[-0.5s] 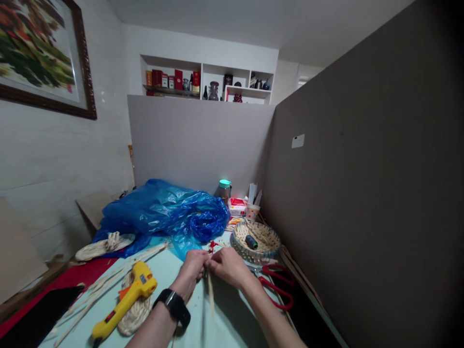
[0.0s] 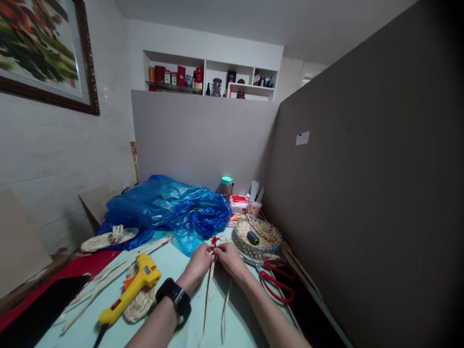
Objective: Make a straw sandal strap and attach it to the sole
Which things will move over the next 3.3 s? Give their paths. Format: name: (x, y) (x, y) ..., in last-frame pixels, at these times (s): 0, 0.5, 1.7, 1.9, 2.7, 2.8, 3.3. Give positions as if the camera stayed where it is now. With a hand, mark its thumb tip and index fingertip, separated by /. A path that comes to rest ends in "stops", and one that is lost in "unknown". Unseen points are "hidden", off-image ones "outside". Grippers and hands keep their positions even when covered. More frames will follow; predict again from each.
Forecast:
braided straw strands: (212, 261) (220, 257) (215, 260) (212, 261) (211, 262) (211, 262) (221, 256)
right hand: (209, 250)/(211, 248) (210, 251)/(212, 247) (212, 257)/(214, 253) (206, 263)/(208, 258) (207, 255)/(208, 253) (207, 254)/(208, 254) (211, 254)/(212, 252)

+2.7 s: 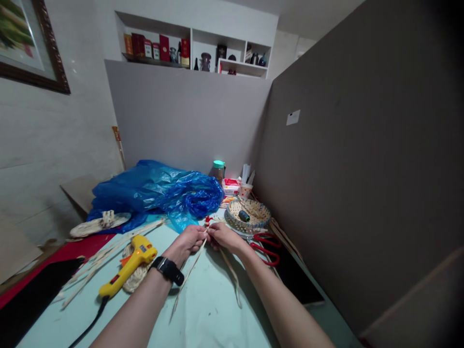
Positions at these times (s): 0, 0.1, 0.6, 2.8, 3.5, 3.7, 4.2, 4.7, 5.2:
braided straw strands: (205, 239) (205, 239) (214, 233) (208, 239) (211, 239) (210, 239) (208, 239) (204, 243) (207, 243)
left hand: (212, 231)/(212, 231) (212, 232)/(211, 232) (220, 240)/(218, 235) (211, 231)/(209, 231) (228, 254)/(225, 247) (216, 235)/(214, 233) (213, 232)/(213, 231) (211, 233)/(211, 232) (214, 236)/(214, 236)
right hand: (201, 233)/(202, 231) (202, 232)/(202, 232) (206, 232)/(206, 231) (206, 234)/(208, 231) (205, 233)/(206, 232) (204, 233)/(204, 232) (205, 237)/(206, 235) stops

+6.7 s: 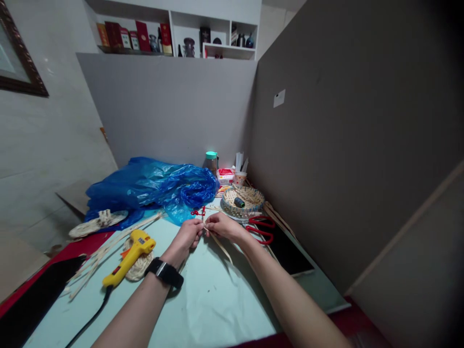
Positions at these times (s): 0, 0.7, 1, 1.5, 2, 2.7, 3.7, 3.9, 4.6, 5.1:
braided straw strands: (205, 229) (202, 229) (202, 233) (205, 234) (206, 231) (206, 232) (204, 233) (205, 232) (203, 235) (203, 239)
left hand: (211, 225)/(210, 224) (207, 223)/(207, 223) (208, 223)/(208, 223) (209, 226)/(209, 225) (217, 238)/(216, 234) (209, 224)/(209, 224) (209, 228)/(209, 226) unknown
right hand: (200, 228)/(202, 226) (199, 236)/(202, 230) (203, 229)/(205, 225) (201, 227)/(203, 224) (201, 229)/(201, 228) (201, 231)/(203, 228) (199, 230)/(201, 228) (200, 231)/(201, 228) (197, 235)/(197, 234) (203, 240)/(205, 235)

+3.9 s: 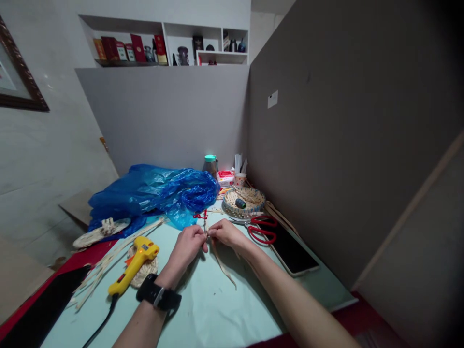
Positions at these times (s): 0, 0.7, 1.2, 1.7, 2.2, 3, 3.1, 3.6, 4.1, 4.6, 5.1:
braided straw strands: (207, 235) (206, 238) (206, 242) (203, 243) (209, 240) (207, 245) (208, 246) (208, 244) stops
right hand: (202, 234)/(204, 231) (200, 238)/(200, 238) (206, 243)/(208, 238) (203, 247)/(206, 243) (204, 236)/(205, 232) unknown

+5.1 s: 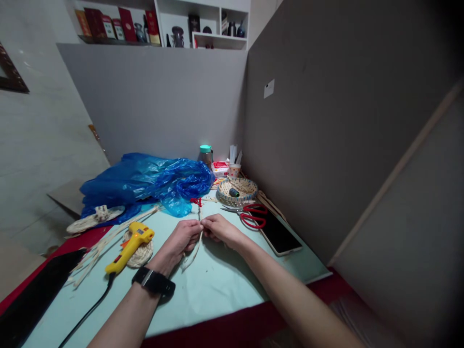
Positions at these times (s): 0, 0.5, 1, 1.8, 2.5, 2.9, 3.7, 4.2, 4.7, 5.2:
left hand: (208, 225)/(208, 224) (214, 233)/(213, 231) (205, 221)/(207, 221) (207, 225)/(207, 225) (208, 229)/(209, 228) (208, 237)/(204, 234) (209, 231)/(207, 231) (208, 231)/(207, 230) (207, 230)/(209, 231) (207, 238)/(205, 241)
right hand: (198, 226)/(199, 224) (199, 224)/(199, 224) (196, 226)/(195, 228) (203, 231)/(205, 228) (202, 227)/(204, 226) (202, 228)/(203, 227) (199, 229)/(199, 230) (203, 234)/(207, 233) (202, 229)/(205, 229) (200, 229)/(201, 229)

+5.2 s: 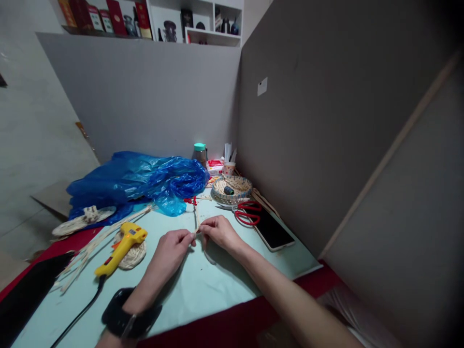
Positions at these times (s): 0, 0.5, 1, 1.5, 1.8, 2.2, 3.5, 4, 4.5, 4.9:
right hand: (194, 228)/(195, 227) (193, 227)/(192, 231) (192, 237)/(194, 240) (200, 241)/(205, 238) (195, 251)/(198, 247) (196, 233)/(199, 232) (194, 234)/(195, 241) (196, 239)/(200, 241) (192, 250)/(197, 248) (192, 236)/(196, 239)

